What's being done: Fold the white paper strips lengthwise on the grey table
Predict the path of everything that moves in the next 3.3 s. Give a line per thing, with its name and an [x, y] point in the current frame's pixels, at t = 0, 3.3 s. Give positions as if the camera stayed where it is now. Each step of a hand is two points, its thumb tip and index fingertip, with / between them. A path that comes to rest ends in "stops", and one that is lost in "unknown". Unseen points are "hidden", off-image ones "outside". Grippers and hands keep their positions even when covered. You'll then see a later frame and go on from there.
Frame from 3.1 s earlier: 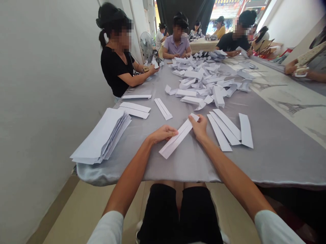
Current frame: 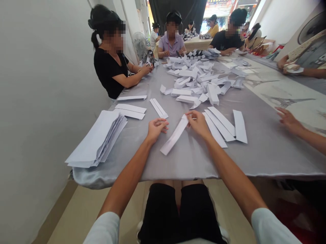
folded white paper strip: [175, 135] [203, 150]
left hand: [169, 122]/[166, 121] [175, 124]/[174, 122]
right hand: [186, 114]/[185, 115] [252, 179]/[218, 164]

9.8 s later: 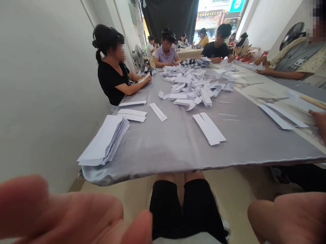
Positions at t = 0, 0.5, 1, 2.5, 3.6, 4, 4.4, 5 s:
folded white paper strip: hidden hidden [103, 135] [172, 123] [171, 131] [170, 132] [169, 139] [175, 133]

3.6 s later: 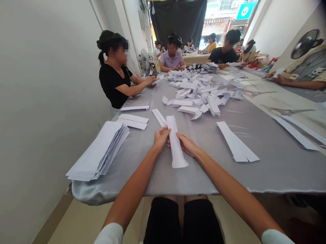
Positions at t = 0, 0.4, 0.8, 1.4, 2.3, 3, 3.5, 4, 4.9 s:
folded white paper strip: [175, 142] [174, 144] [172, 153] [179, 146] [190, 134] [195, 131] [188, 127] [188, 127] [187, 123]
left hand: [172, 129]/[171, 128] [176, 132]/[175, 133] [180, 140]/[178, 140] [183, 147]/[181, 148] [180, 148]/[181, 145] [180, 148]/[180, 146] [179, 151]/[182, 143] [181, 147]/[181, 143] [184, 143]/[180, 141]
right hand: [175, 132]/[170, 137] [173, 136]/[172, 141] [176, 134]/[178, 139] [191, 122]/[193, 127] [205, 117]/[207, 123] [203, 119]/[205, 122] [186, 128]/[188, 128] [181, 132]/[183, 134] [179, 134]/[180, 134]

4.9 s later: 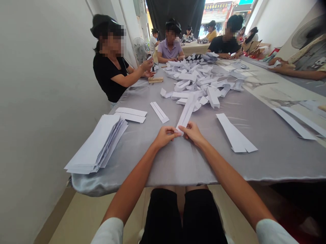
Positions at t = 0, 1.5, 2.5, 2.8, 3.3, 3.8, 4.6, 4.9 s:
folded white paper strip: [186, 115] [181, 105] [192, 138] [192, 137] [192, 138] [192, 138] [193, 146] [195, 159]
left hand: [182, 135]/[179, 134] [177, 128]/[175, 128] [171, 132]/[175, 127] [172, 133]/[174, 131] [171, 133]/[174, 131] [172, 133]/[173, 132] [172, 144]/[174, 143] [170, 169]/[176, 158]
right hand: [178, 126]/[179, 126] [175, 128]/[177, 129] [168, 145]/[171, 135] [164, 144]/[174, 128] [165, 143]/[176, 129] [179, 147]/[188, 133] [189, 157]/[194, 139] [172, 173]/[168, 154]

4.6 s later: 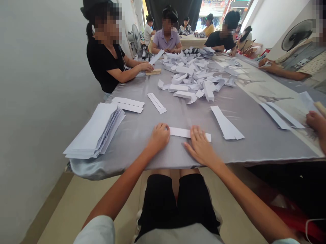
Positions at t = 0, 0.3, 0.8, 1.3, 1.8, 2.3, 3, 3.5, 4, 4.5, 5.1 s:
folded white paper strip: [188, 134] [189, 145] [188, 146] [188, 146] [187, 146] [186, 146] [188, 146] [156, 131] [153, 114] [151, 106] [151, 107]
left hand: [169, 132]/[170, 132] [167, 154]/[172, 145] [166, 158]/[171, 144] [170, 160]/[170, 144] [166, 165]/[168, 145] [161, 167]/[168, 145] [166, 169]/[174, 149] [173, 164]/[160, 145] [170, 131]/[161, 124] [164, 124]/[156, 115] [100, 137]/[103, 127]
right hand: [185, 143]/[189, 127] [168, 157]/[165, 141] [183, 159]/[183, 142] [199, 157]/[207, 139] [169, 161]/[172, 144] [198, 156]/[203, 140] [199, 159]/[203, 141] [200, 159]/[203, 142] stops

